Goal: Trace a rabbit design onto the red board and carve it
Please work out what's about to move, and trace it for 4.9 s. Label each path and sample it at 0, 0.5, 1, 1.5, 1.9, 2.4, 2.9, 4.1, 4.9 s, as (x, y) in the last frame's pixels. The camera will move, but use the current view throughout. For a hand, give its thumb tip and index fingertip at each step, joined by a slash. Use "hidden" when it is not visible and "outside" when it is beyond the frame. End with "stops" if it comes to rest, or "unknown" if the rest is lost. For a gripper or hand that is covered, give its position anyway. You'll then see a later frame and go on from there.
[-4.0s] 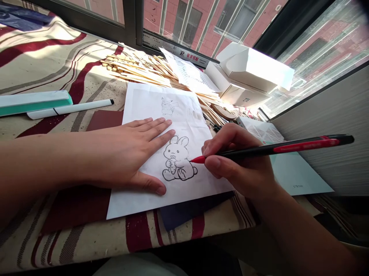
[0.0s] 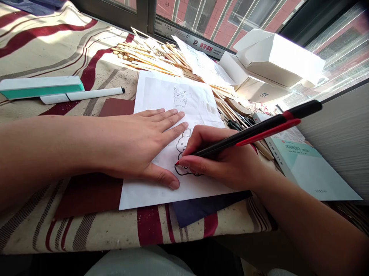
right hand: (174, 170)/(191, 162) (178, 159)/(195, 160) (178, 161)/(195, 161) (182, 158)/(197, 161) (183, 157)/(198, 161) (181, 158)/(197, 159) (174, 169)/(195, 160) (174, 170)/(193, 162) (178, 165)/(196, 161)

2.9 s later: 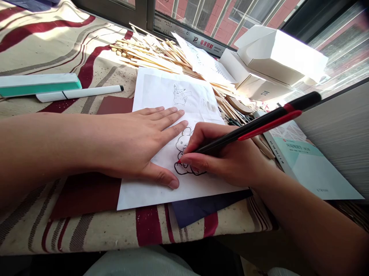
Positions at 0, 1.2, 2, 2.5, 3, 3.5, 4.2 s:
black and red pen: (250, 129) (249, 130) (246, 129) (248, 130) (248, 131) (262, 124) (250, 130)
right hand: (174, 168)/(195, 159) (173, 169)/(193, 161) (177, 164)/(196, 160) (179, 170)/(195, 162) (178, 172)/(197, 163) (182, 160)/(205, 155) (178, 167)/(197, 157)

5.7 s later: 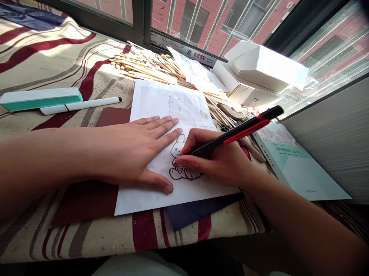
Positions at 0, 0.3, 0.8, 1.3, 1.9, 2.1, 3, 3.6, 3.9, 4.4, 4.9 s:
black and red pen: (229, 136) (229, 135) (232, 132) (234, 131) (232, 133) (231, 133) (233, 135) (233, 131) stops
right hand: (170, 170)/(186, 160) (171, 165)/(187, 159) (173, 158)/(193, 155) (174, 157)/(195, 154) (172, 160)/(193, 156) (171, 161)/(192, 156) (171, 167)/(192, 161) (174, 161)/(194, 157) (175, 161)/(195, 156) (177, 158)/(195, 154) (175, 157)/(194, 153)

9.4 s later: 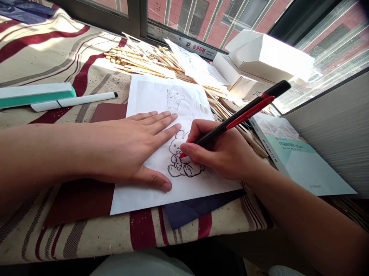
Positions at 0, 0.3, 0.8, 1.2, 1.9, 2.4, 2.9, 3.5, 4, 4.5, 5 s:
black and red pen: (235, 121) (235, 119) (235, 125) (234, 126) (235, 127) (238, 129) (237, 128) (235, 124) (235, 124) (238, 124) (232, 127)
right hand: (176, 156)/(195, 151) (175, 154)/(196, 150) (173, 159)/(193, 153) (173, 163)/(193, 155) (171, 165)/(192, 157) (176, 167)/(190, 161) (176, 162)/(190, 158) (180, 159)/(194, 160) (178, 161)/(194, 156) (177, 161)/(194, 157) (174, 168)/(190, 159)

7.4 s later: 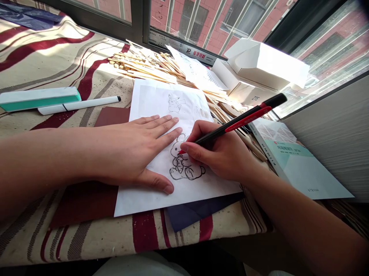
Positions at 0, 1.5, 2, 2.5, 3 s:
black and red pen: (232, 125) (235, 125) (234, 122) (245, 117) (229, 117)
right hand: (175, 154)/(194, 149) (175, 155)/(196, 151) (178, 151)/(199, 150) (178, 137)/(197, 138) (175, 136)/(192, 138)

